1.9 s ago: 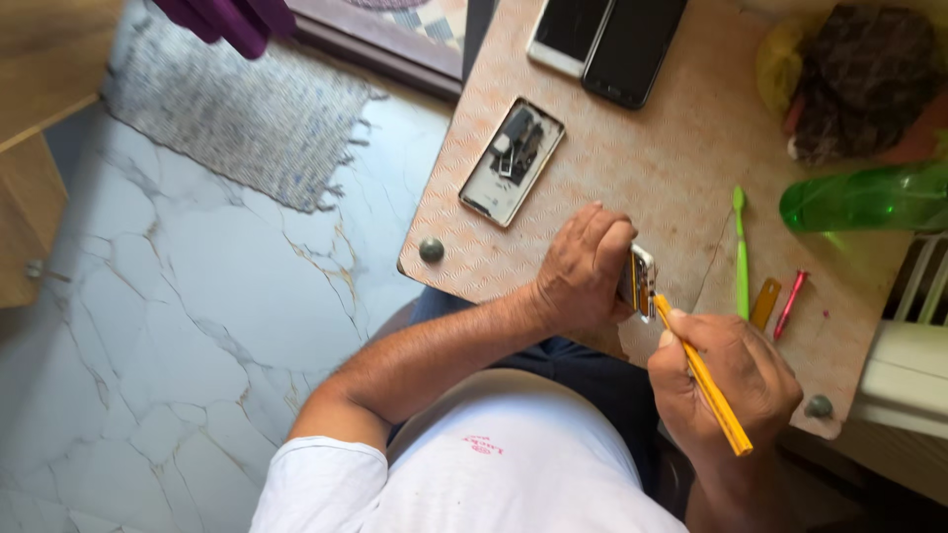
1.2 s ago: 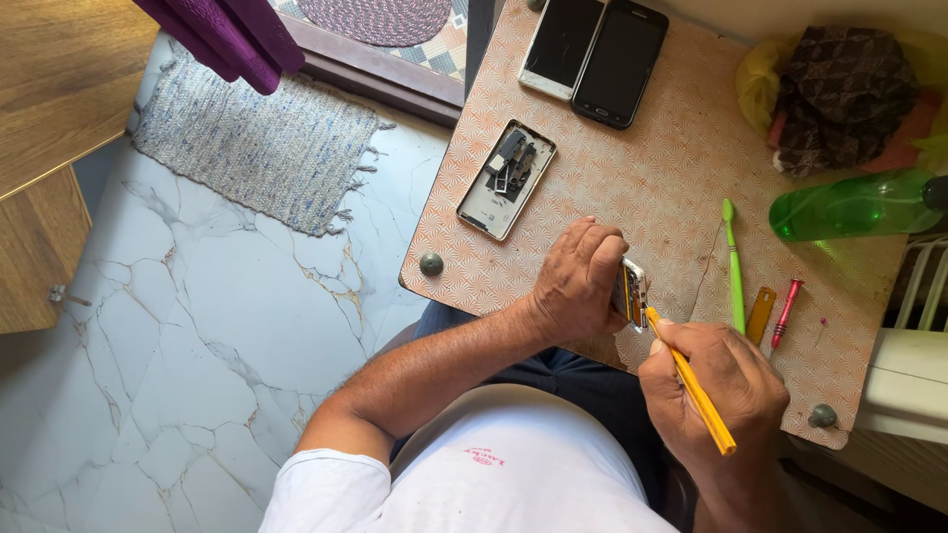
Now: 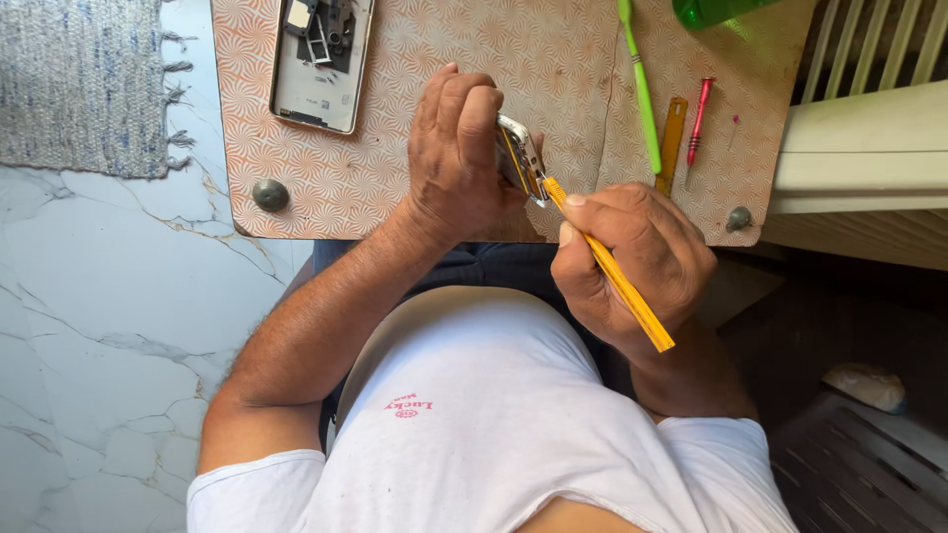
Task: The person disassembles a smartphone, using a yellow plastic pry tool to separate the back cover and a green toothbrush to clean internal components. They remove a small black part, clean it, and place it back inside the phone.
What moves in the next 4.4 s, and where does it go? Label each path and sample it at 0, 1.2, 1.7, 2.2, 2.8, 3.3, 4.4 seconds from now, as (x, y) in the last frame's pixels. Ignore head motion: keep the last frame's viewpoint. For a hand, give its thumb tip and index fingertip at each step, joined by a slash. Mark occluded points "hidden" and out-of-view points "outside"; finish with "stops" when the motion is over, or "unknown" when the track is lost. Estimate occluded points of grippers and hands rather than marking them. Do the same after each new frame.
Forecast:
opened smartphone with exposed battery: (520, 160) (524, 160) (501, 144) (487, 150) (496, 155) (492, 148) (521, 159)
yellow plastic pry tool: (609, 265) (613, 265) (657, 130) (629, 83) (588, 62) (566, 54) (566, 54)
green toothbrush: (640, 81) (640, 81) (640, 81) (640, 81) (640, 81) (640, 81) (542, 169)
left hand: (539, 134)/(499, 91) (535, 145)/(502, 94) (524, 121)/(483, 81) (521, 125)/(479, 79) (530, 137)/(496, 81) (503, 132)/(498, 51) (536, 138)/(521, 58)
right hand: (562, 222)/(582, 207) (572, 217)/(588, 202) (602, 114)/(630, 71) (621, 105)/(619, 55) (601, 78)/(589, 70) (644, 54)/(659, 46) (596, 186)/(560, 169)

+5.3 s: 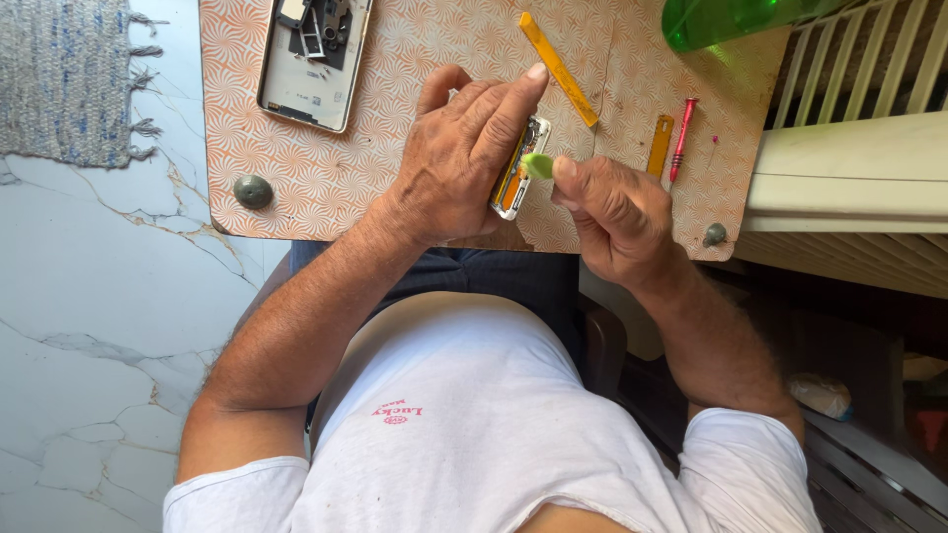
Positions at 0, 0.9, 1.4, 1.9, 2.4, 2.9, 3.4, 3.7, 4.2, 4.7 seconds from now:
opened smartphone with exposed battery: (520, 169) (525, 172) (528, 177) (532, 179) (528, 181) (532, 183) (531, 182) (533, 182) (535, 182) (489, 175)
green toothbrush: (542, 166) (555, 165) (567, 187) (556, 187) (573, 184) (561, 190) (569, 183) (555, 189) (557, 188) (644, 93)
left hand: (539, 161)/(533, 68) (545, 176)/(542, 74) (554, 237)/(549, 80) (551, 246)/(554, 84) (548, 261)/(552, 92) (545, 271)/(557, 94) (543, 261)/(558, 91) (551, 255)/(562, 91) (552, 257)/(564, 92) (503, 180)/(523, 80)
right hand: (557, 192)/(557, 164) (575, 191)/(565, 174) (585, 204)/(578, 182) (579, 204)/(574, 182) (580, 206)/(579, 184) (582, 212)/(582, 188) (580, 207)/(581, 186) (578, 208)/(575, 187) (584, 210)/(584, 188) (658, 135)/(667, 90)

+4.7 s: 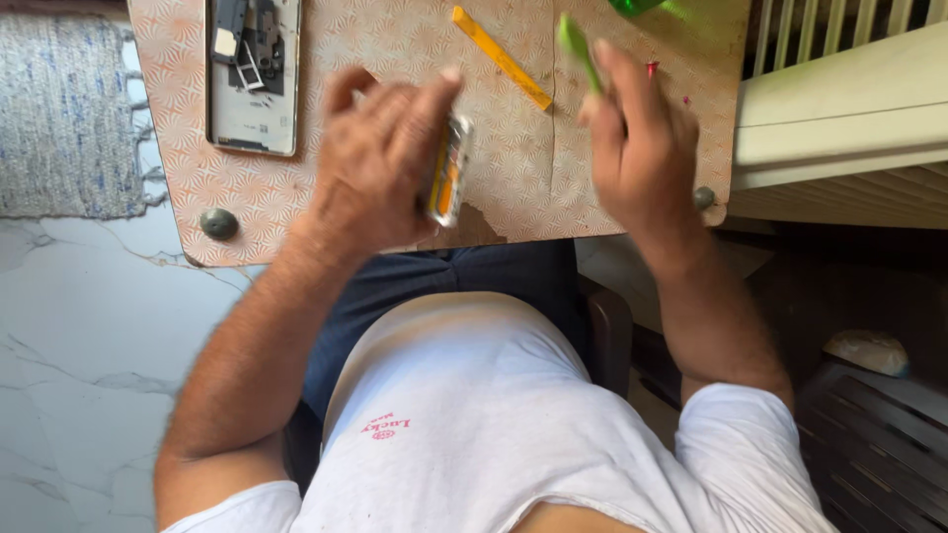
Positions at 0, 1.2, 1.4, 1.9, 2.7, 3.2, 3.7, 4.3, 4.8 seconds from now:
opened smartphone with exposed battery: (447, 170) (410, 121) (425, 132) (448, 120) (441, 128) stops
yellow plastic pry tool: (502, 59) (502, 59) (501, 55) (536, 25) (539, 29) (511, 12) stops
green toothbrush: (585, 62) (603, 31) stops
small black phone bracket: (265, 30) (265, 30) (265, 30) (265, 30) (265, 30) (265, 30) (241, 0) (335, 63) (436, 128)
left hand: (457, 174)/(446, 71) (402, 133)/(385, 84) (413, 131)/(395, 95) (435, 118)/(398, 88) (216, 28)/(202, 5) (261, 43)/(212, 4) (267, 42)/outside (271, 68)/(258, 36) (408, 148)/(408, 100)
right hand: (608, 102)/(604, 55) (471, 167)/(483, 122) (512, 92)/(527, 50) (545, 65)/(546, 29) (538, 70)/(551, 47) (317, 40)/outside outside (386, 84)/(381, 60) (473, 145)/(473, 111)

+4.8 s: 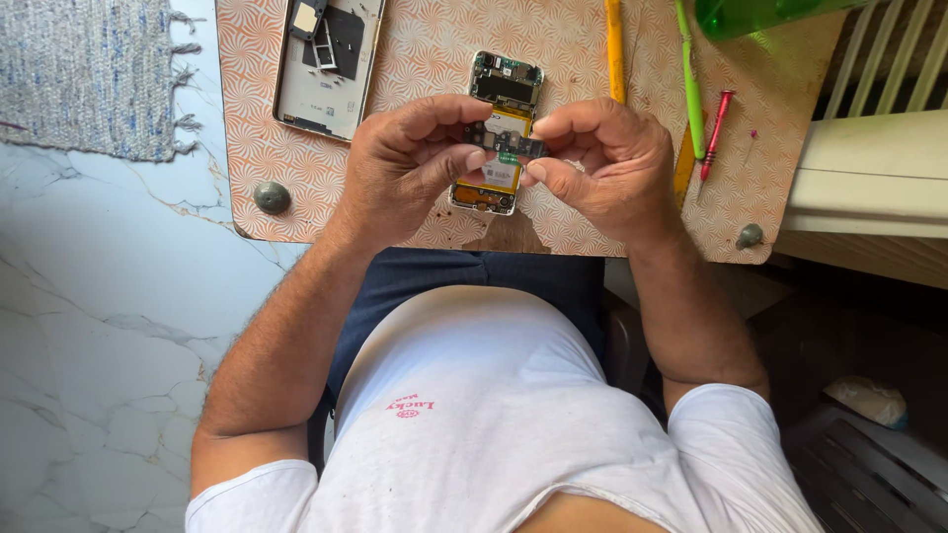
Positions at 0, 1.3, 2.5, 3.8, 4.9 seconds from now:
green toothbrush: (690, 74) (690, 74) (575, 63) (514, 3) (523, 50)
small black phone bracket: (504, 142) (501, 158) (485, 167) (483, 164) (486, 158)
left hand: (474, 160)/(482, 112) (480, 165)/(492, 135) (483, 175)/(490, 138) (488, 178)/(483, 143) (489, 169)/(486, 133)
right hand: (540, 166)/(547, 133) (525, 191)/(536, 167) (597, 91)/(612, 70) (497, 49)/(508, 36) (570, 76)/(555, 53)

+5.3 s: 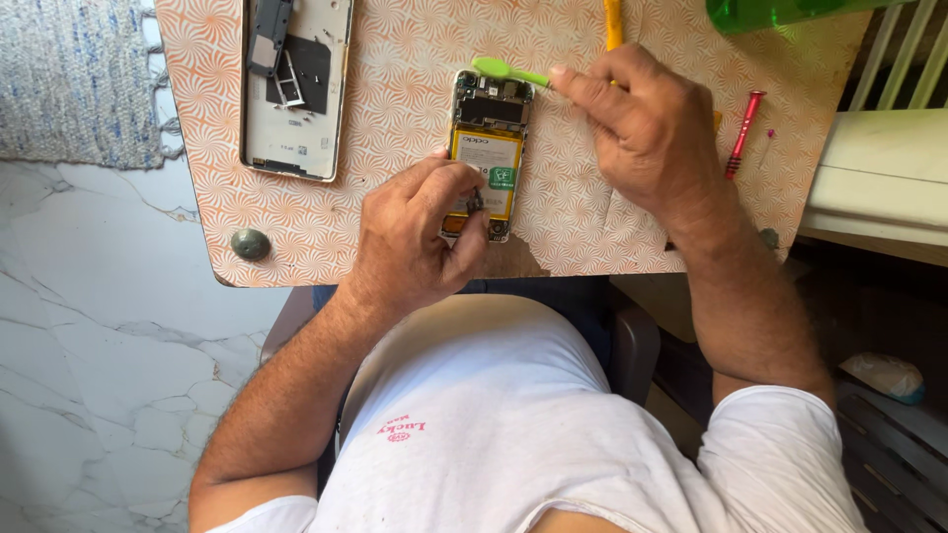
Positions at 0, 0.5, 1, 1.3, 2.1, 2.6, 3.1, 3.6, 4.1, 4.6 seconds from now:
opened smartphone with exposed battery: (487, 154) (490, 156) (490, 160) (489, 161) (512, 139) (512, 139) (511, 192) (498, 228) (483, 244) (467, 220)
green toothbrush: (521, 74) (495, 117) (559, 78) (551, 98) (598, 34) (658, 49) (712, 56) stops
small black phone bracket: (474, 201) (475, 201) (474, 202) (475, 203) (477, 205) (597, 185) hidden hidden hidden hidden
left hand: (479, 213)/(474, 179) (476, 214)/(474, 180) (477, 214)/(476, 184) (475, 216)/(474, 185) (483, 216)/(480, 182) (576, 193)/(573, 127) (481, 256)/(456, 171) (503, 248)/(413, 135) (490, 205)/(495, 174) (495, 193)/(495, 160)
right hand: (567, 103)/(548, 84) (561, 128)/(528, 110) (596, 113)/(584, 97) (596, 129)/(585, 105) (621, 73)/(633, 48) (669, 95)/(703, 54) (522, 125)/(528, 84) (536, 181)/(553, 133) (551, 212)/(546, 166) (567, 161)/(545, 154)

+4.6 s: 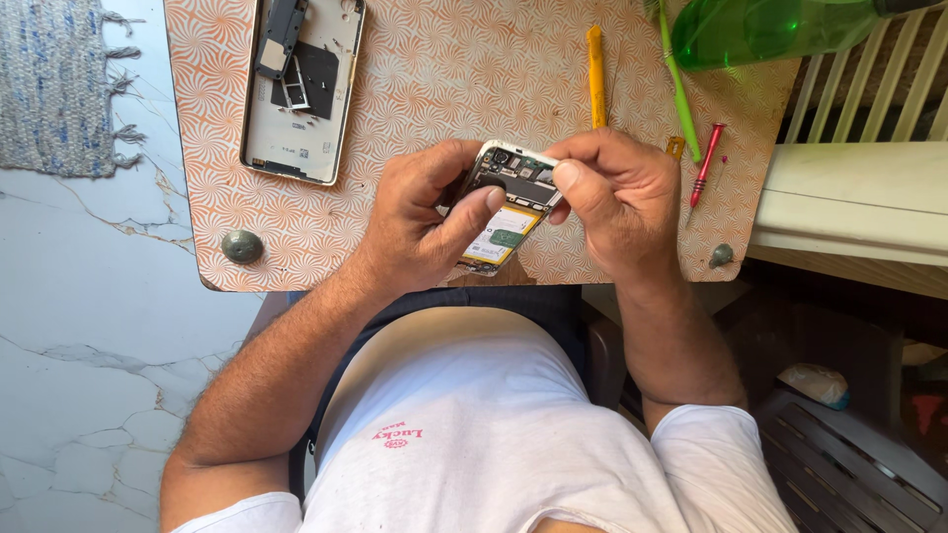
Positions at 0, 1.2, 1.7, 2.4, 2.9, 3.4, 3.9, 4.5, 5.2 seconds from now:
opened smartphone with exposed battery: (504, 207) (503, 205) (503, 209) (497, 226) (498, 225) (496, 234) (494, 238) (502, 224) (509, 210)
left hand: (502, 196)/(501, 167) (500, 191)/(498, 162) (491, 181)/(497, 160) (479, 177)/(491, 156) (492, 184)/(499, 158) (502, 189)/(506, 164) (500, 184)/(501, 163) (486, 176)/(491, 153) (486, 162)/(487, 125)
right hand: (568, 168)/(547, 162) (551, 164)/(541, 161) (541, 158)/(528, 151) (554, 165)/(523, 150) (533, 159)/(527, 152) (521, 155)/(519, 157) (486, 149)/(494, 147) (535, 173)/(513, 155) (593, 169)/(595, 141)

